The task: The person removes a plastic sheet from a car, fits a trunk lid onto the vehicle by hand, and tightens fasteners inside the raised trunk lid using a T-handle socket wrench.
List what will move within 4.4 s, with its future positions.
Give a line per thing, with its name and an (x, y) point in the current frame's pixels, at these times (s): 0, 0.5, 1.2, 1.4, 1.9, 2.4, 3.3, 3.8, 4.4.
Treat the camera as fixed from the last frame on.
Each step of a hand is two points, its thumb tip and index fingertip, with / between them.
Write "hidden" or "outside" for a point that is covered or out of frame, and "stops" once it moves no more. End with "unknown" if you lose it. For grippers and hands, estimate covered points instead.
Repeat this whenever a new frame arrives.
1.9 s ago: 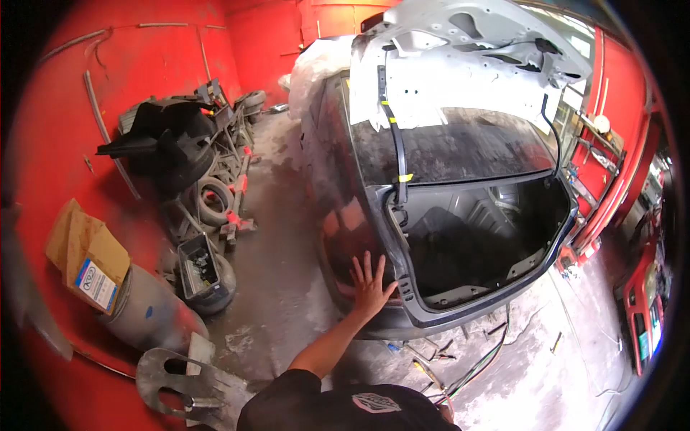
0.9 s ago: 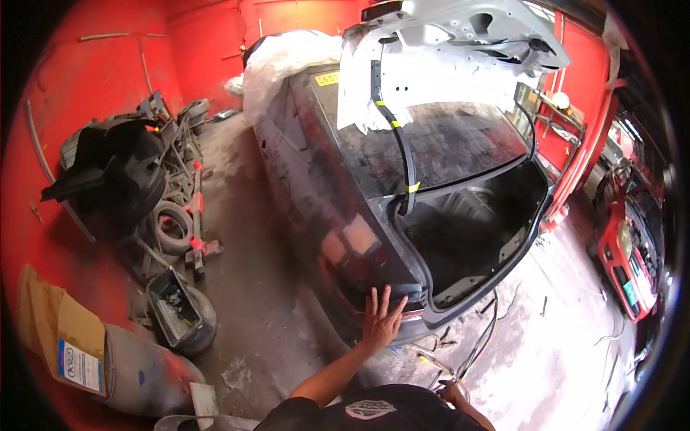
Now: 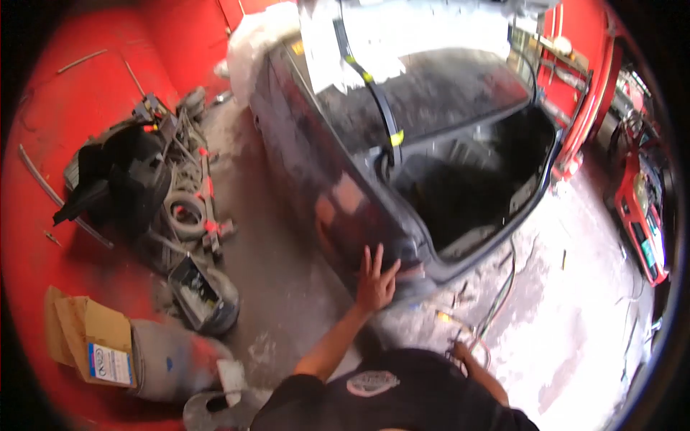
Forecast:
white trunk lid: (415, 22) (415, 22) (415, 22) (415, 22) (415, 22) (415, 22) (415, 22) (415, 22) (446, 2)
left hand: (393, 277)/(399, 261) (378, 270)/(359, 257) (363, 257)/(337, 255) (358, 257)/(335, 256) (362, 257)/(340, 252) (376, 260)/(353, 252) (370, 250)/(352, 236) outside outside
right hand: (444, 352)/(448, 340) (458, 357)/(457, 346) (467, 365)/(468, 355) (468, 365)/(469, 355) (471, 362)/(470, 351) (460, 359)/(460, 349) (466, 361)/(466, 351) (471, 356)/(472, 345) (470, 363)/(471, 357)

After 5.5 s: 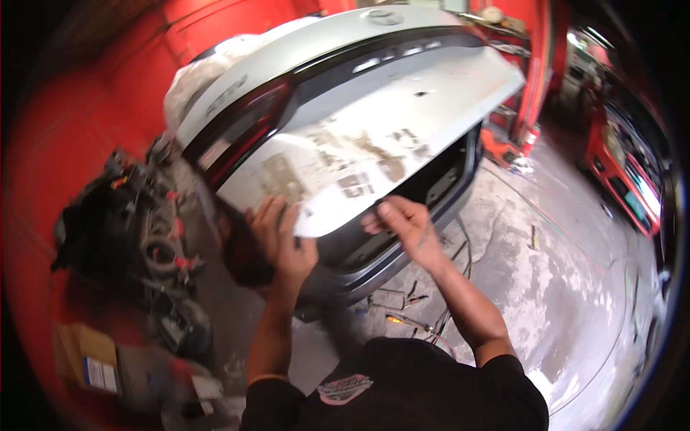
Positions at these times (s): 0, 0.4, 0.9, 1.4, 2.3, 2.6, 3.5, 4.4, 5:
white trunk lid: (356, 113) (345, 127) (361, 130) (362, 140) (362, 154) (361, 156) (370, 156) (391, 125) (406, 112)
left hand: (308, 224)/(298, 203) (316, 243)/(312, 220) (303, 254)/(308, 241) (222, 213)/(204, 203) (229, 186)/(219, 178) (241, 193)/(215, 187) (348, 165)/(343, 139) (341, 128)/(327, 107) (338, 100)/(323, 102)
right hand: (383, 206)/(370, 214) (380, 204)/(368, 214) (388, 217)/(378, 225) (390, 224)/(378, 230) (382, 238)/(373, 237) (384, 241)/(375, 245) (387, 236)/(383, 251) (423, 193)/(409, 212) (478, 150)/(473, 158)

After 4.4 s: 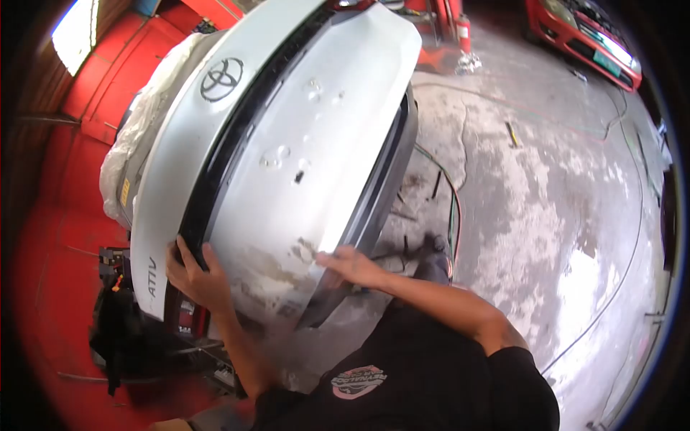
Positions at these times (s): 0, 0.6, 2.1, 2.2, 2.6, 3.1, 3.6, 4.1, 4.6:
white trunk lid: (275, 151) (296, 91) (332, 42) (333, 42) (334, 44) (334, 45) (337, 38) (357, 21) (364, 20)
left hand: (202, 245)/(178, 237) (181, 221)/(173, 229) (330, 27)/(310, 13) (330, 26)/(311, 12) (334, 20)/(317, 6) (334, 18)/(322, 4) (334, 16)/(320, 0) (334, 14)/(316, 2) (331, 16)/(314, 3)
right hand: (316, 255)/(321, 264) (382, 134)/(380, 146) (400, 16)/(388, 10) (400, 16)/(388, 10) unknown

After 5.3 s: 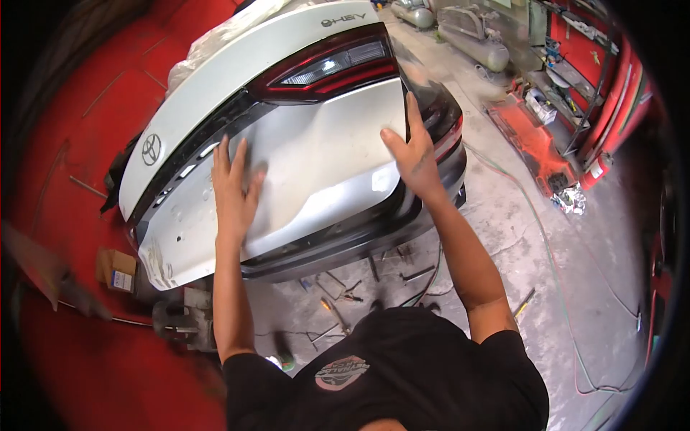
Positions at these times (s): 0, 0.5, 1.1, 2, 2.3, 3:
white trunk lid: (264, 145) (247, 147) (204, 187) (187, 194) (188, 195) (204, 209)
left hand: (263, 170)/(246, 141) (263, 186)/(254, 164) (201, 242)/(189, 224) (140, 257)/(135, 249) (142, 255)/(138, 249) (146, 250)/(143, 245)
right hand: (391, 128)/(402, 97) (389, 103)/(397, 77) (408, 93)/(421, 78) (419, 106)/(430, 105) (412, 107)/(424, 105) (443, 122)/(452, 104)

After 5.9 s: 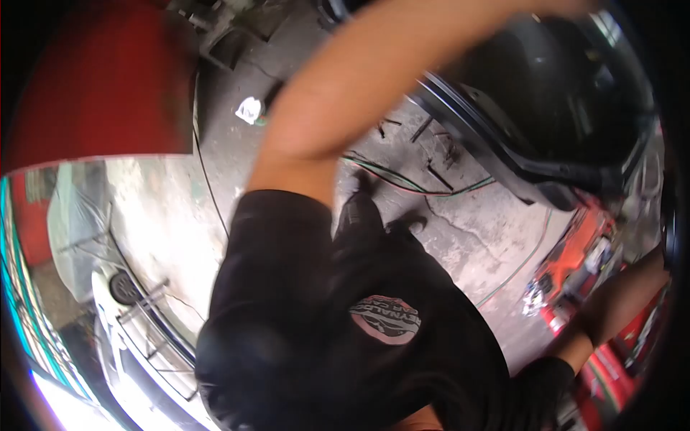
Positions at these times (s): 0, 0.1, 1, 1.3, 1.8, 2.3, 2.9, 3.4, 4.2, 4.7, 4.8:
T-handle socket wrench: (321, 124) (321, 124) (321, 124) (324, 126) (316, 137) (349, 115) hidden hidden (656, 243) (659, 170) hidden

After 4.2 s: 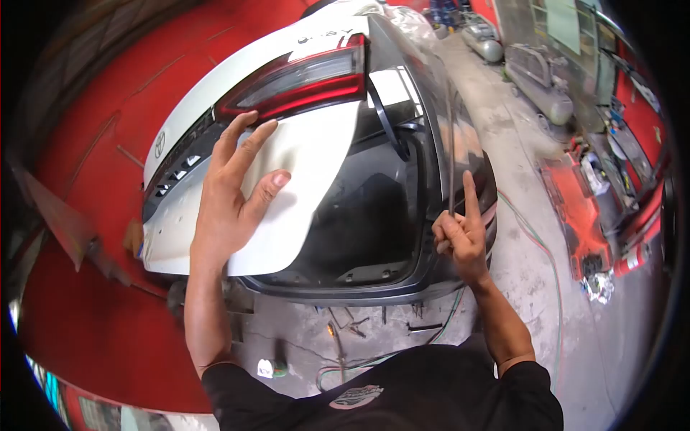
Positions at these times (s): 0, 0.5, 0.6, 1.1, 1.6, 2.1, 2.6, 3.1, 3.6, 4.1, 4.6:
white trunk lid: (259, 145) (309, 72) (312, 57) (307, 35) (325, 18) (318, 14) (318, 15) (313, 17) (312, 20) (317, 15) (323, 16)
T-handle socket wrench: (452, 183) (391, 144) (381, 129) (357, 104) (338, 95) (324, 90) (334, 82) (333, 87) (329, 90) (327, 85) (343, 78)
left hand: (292, 177)/(271, 124) (321, 117)/(283, 64) (317, 87)/(282, 43) (288, 36)/(277, 9) (306, 13)/outside (301, 14)/(276, 1) (303, 15)/(275, 4) outside/(256, 11) (286, 3)/(255, 11) (297, 1)/(267, 4) (301, 6)/(273, 5)
right hand: (448, 217)/(465, 176) (423, 183)/(408, 170) (415, 169)/(401, 157) (388, 132)/(371, 121) (378, 109)/(356, 109) (369, 104)/(350, 112) (372, 100)/(367, 84) (376, 107)/(361, 99) (375, 107)/(357, 107) (375, 102)/(358, 107) (384, 92)/(367, 93)

